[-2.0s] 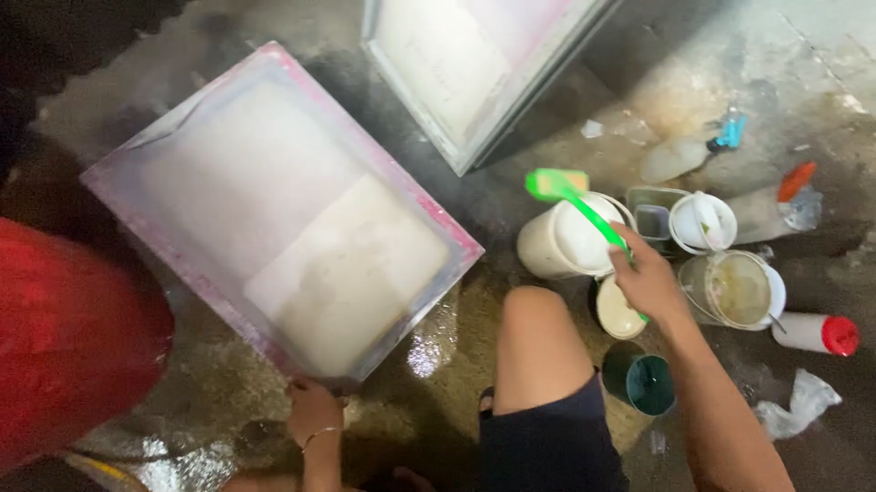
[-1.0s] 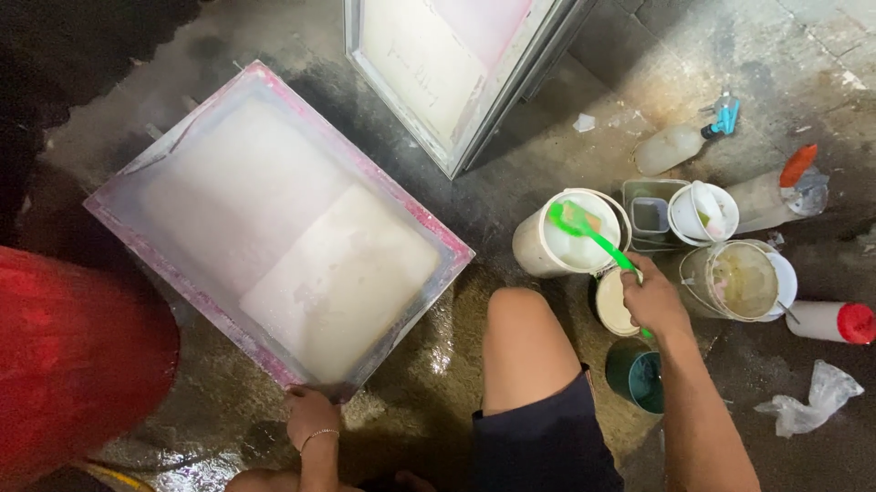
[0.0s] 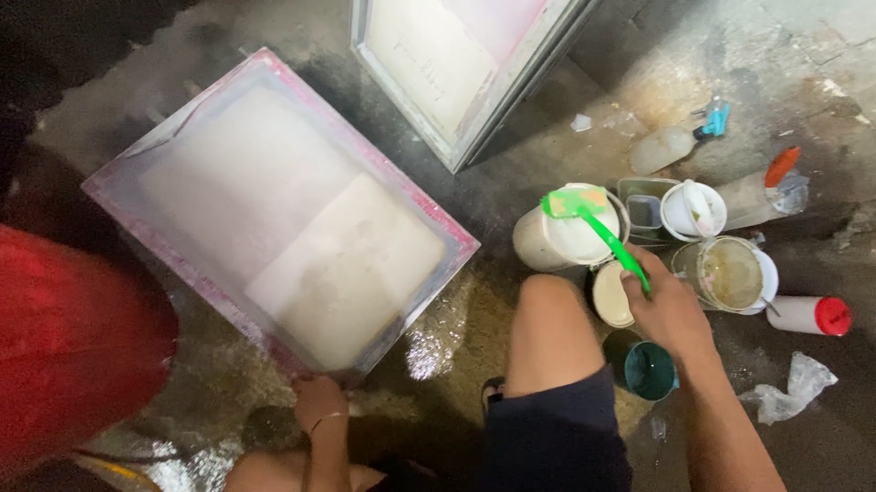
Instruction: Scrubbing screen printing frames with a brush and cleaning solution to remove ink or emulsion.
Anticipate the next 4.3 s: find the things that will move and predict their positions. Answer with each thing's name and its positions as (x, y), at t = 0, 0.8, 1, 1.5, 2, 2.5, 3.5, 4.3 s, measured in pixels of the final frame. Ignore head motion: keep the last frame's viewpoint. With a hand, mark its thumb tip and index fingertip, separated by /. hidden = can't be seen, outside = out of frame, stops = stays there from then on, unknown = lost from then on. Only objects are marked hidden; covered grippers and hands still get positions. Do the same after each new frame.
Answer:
green long-handled scrub brush: (602, 232) (459, 284) (426, 296) (352, 323) (355, 341) (378, 307) (403, 260) (458, 276)
screen printing frame with pink-stained back: (282, 219) (288, 210) (289, 208) (294, 200) (293, 224) (297, 220) (293, 229) (290, 226)
right hand: (626, 275)/(623, 248) (475, 315)/(475, 325) (456, 317)/(456, 327) (395, 372)/(407, 382) (406, 382)/(389, 352) (418, 350)/(407, 322) (440, 297)/(428, 273) (492, 303)/(478, 277)

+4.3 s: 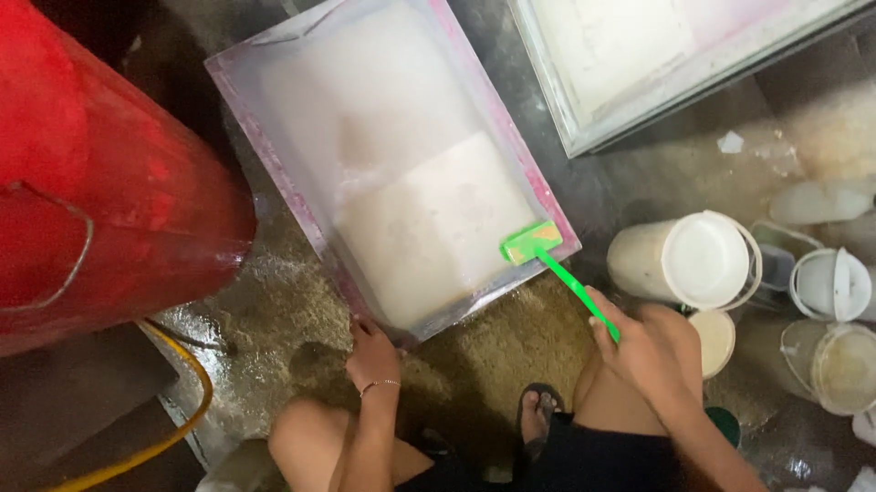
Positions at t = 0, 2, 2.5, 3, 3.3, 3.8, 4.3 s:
green long-handled scrub brush: (560, 272) hidden (533, 190) (599, 94) (559, 100) (526, 97) (688, 180)
screen printing frame with pink-stained back: (393, 161) hidden (413, 34) (392, 174) (431, 211) (418, 191) (391, 182)
right hand: (590, 313)/(581, 280) (611, 140)/(619, 134) (471, 203)/(485, 202) (552, 182)/(566, 173) (537, 178)/(545, 170) (514, 163)/(521, 154) (687, 260)/(699, 255)

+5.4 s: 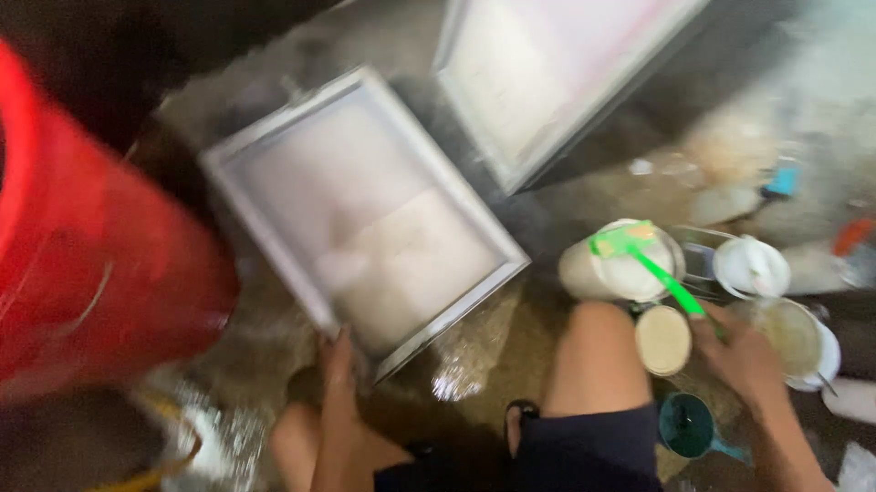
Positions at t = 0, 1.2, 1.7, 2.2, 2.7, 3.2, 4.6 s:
green long-handled scrub brush: (657, 271) (340, 266) (348, 265) (460, 289) (485, 297) (461, 312) (476, 269)
right hand: (696, 318)/(694, 302) (373, 301)/(364, 275) (379, 299)/(373, 274) (496, 338)/(491, 311) (530, 338)/(523, 303) (507, 352)/(503, 324) (509, 309)/(501, 280)

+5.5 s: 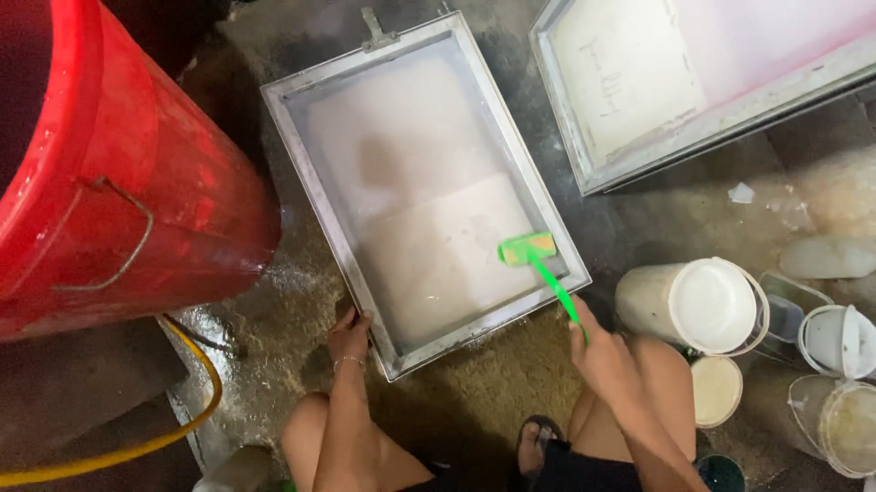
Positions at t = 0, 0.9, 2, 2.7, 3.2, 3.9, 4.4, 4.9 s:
green long-handled scrub brush: (547, 276) (523, 271) (511, 238) (509, 258) (516, 255) (511, 227) (505, 249) (393, 241)
right hand: (572, 329)/(569, 299) (539, 325)/(538, 297) (521, 290)/(519, 260) (534, 309)/(527, 276) (543, 308)/(543, 273) (520, 278)/(522, 250) (529, 299)/(525, 269) (416, 290)/(413, 257)

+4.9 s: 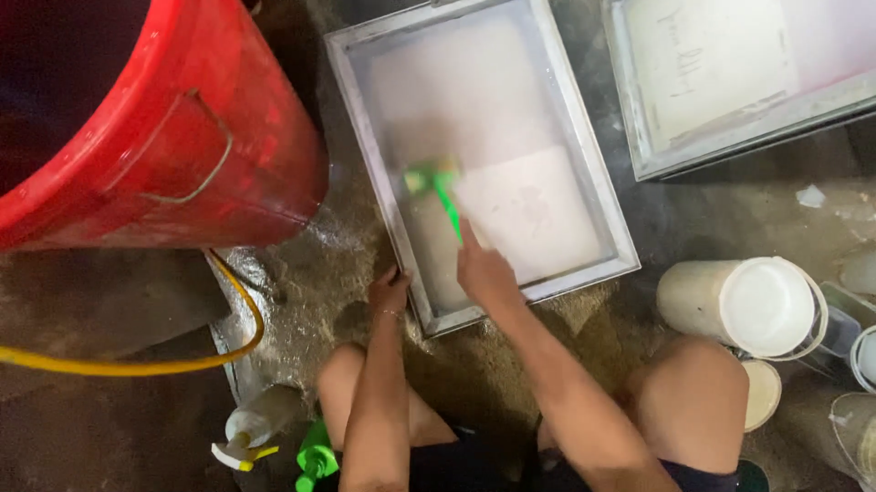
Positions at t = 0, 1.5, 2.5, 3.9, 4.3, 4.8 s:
green long-handled scrub brush: (446, 202) (507, 235) (562, 214) (588, 207) (594, 285) (505, 202)
right hand: (463, 253)/(463, 221) (529, 288)/(527, 257) (583, 266)/(582, 240) (611, 248)/(605, 222) (625, 337)/(620, 303) (525, 246)/(524, 250)

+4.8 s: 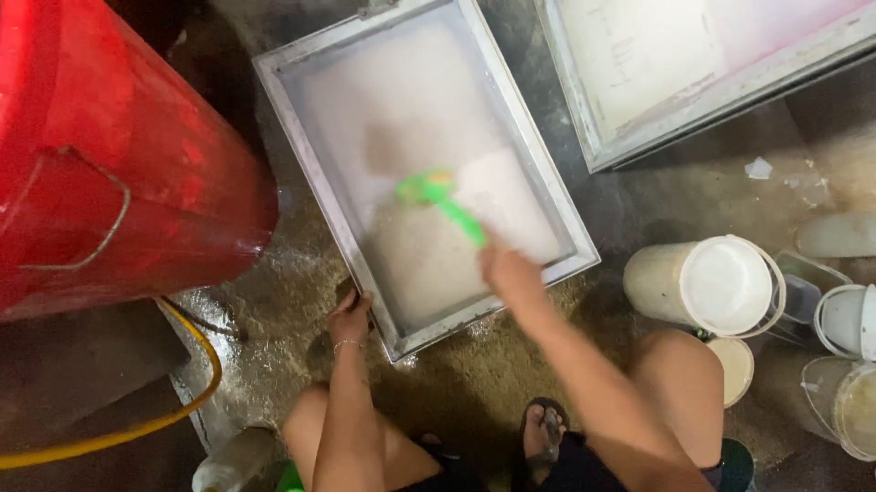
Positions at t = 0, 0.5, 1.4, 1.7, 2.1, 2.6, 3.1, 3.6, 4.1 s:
green long-handled scrub brush: (452, 210) (495, 182) (436, 205) (476, 187) (435, 215) (448, 340) (534, 293) (559, 285) (475, 326)
right hand: (476, 253)/(479, 256) (507, 230)/(508, 202) (450, 249)/(459, 258) (485, 233)/(490, 205) (447, 262)/(453, 241) (488, 400)/(480, 364) (565, 351)/(573, 312) (581, 341)/(588, 308) (501, 390)/(508, 358)

